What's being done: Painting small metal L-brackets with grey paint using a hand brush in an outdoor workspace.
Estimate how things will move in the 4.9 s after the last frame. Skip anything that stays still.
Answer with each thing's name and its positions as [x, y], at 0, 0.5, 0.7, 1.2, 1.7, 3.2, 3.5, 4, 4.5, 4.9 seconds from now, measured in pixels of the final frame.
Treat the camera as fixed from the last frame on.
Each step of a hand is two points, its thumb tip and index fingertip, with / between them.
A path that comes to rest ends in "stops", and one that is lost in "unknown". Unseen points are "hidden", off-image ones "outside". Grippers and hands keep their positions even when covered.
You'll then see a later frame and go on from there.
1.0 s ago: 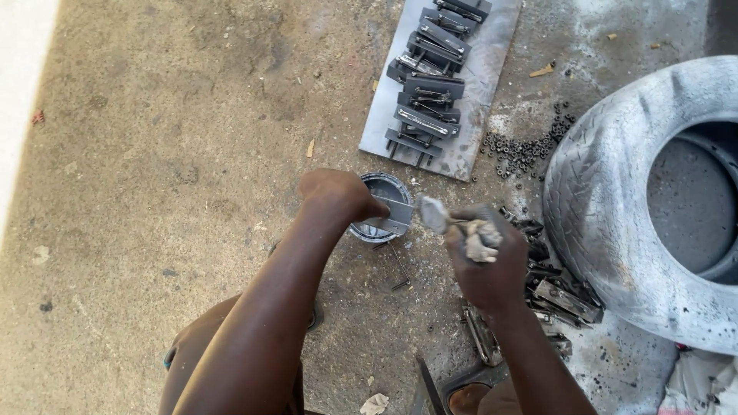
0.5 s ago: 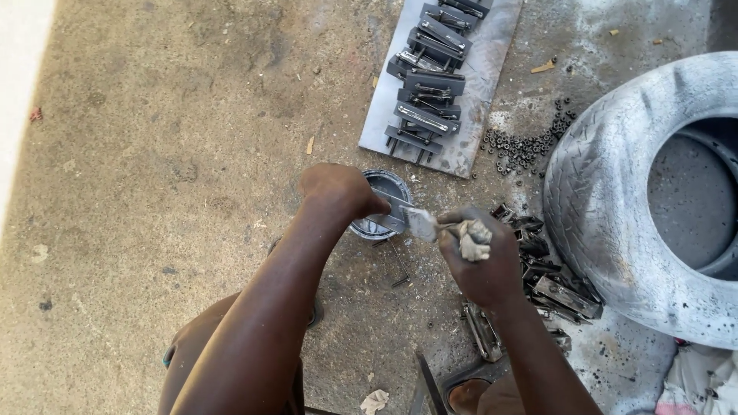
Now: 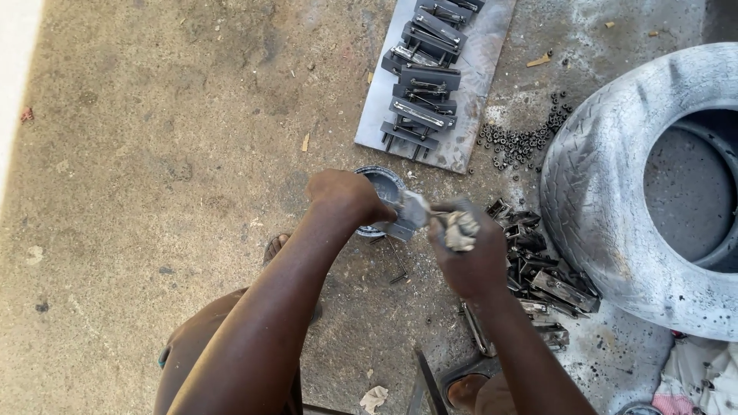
grey metal L-bracket with bolts: [395, 222] [392, 214] [392, 216] [394, 198] [399, 191] [435, 178] [425, 135] [426, 138] [429, 147] [432, 145]
paint brush with rag-wrapped handle: [435, 218] [463, 218] [432, 221] [459, 210] [451, 210] [556, 170] [481, 217] [395, 254] [454, 226] [541, 239]
metal strip with two bolts: [395, 258] [395, 258] [395, 258] [395, 258] [395, 258] [395, 258] [395, 258] [416, 243] [441, 226] [567, 183]
left hand: [393, 215]/[355, 200] [390, 209]/[349, 196] [393, 209]/[349, 198] [398, 205]/[353, 195] [400, 201]/[357, 191] [428, 171]/[410, 208] [415, 131]/[409, 177] [401, 134]/[396, 181] [416, 144]/[405, 185] [413, 131]/[413, 188]
right hand: [432, 223]/[431, 214] [460, 221]/[460, 211] [430, 225]/[427, 214] [474, 203]/[478, 200] [454, 199]/[457, 198] [580, 167]/[572, 173] [474, 215]/[476, 217] [396, 260]/[404, 252] [454, 239]/[461, 231] [537, 190]/[532, 200]

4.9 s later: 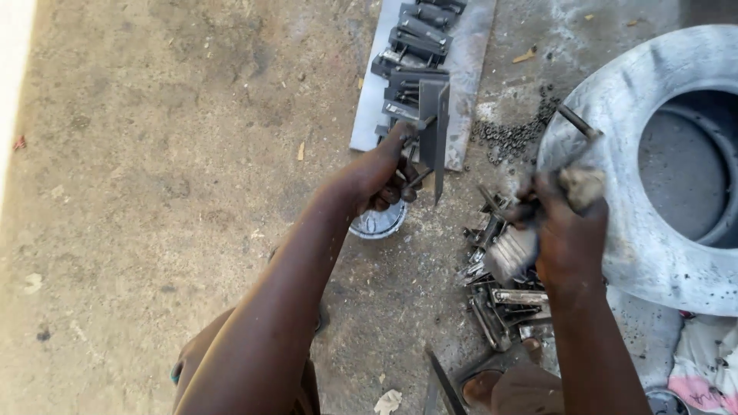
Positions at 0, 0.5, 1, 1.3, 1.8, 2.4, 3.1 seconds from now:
grey metal L-bracket with bolts: [434, 135] [436, 136] [436, 139] [441, 144] [444, 146] [450, 160] [455, 187]
paint brush with rag-wrapped handle: [548, 219] [514, 190] [489, 191] [482, 188] [491, 188] [479, 184] [482, 196]
metal strip with two bolts: [571, 158] [501, 163] [474, 165] [467, 165] [468, 164] [457, 161] [463, 181]
left hand: [415, 122]/[418, 180] [421, 120]/[418, 180] [423, 130]/[414, 178] [428, 135]/[417, 181] [429, 136]/[421, 183] [437, 142]/[429, 188] [412, 164]/[414, 208]
right hand: [540, 171]/[536, 181] [490, 170]/[483, 173] [468, 179]/[460, 182] [459, 182]/[457, 181] [468, 180]/[483, 170] [461, 195]/[472, 157] [465, 207]/[482, 189]

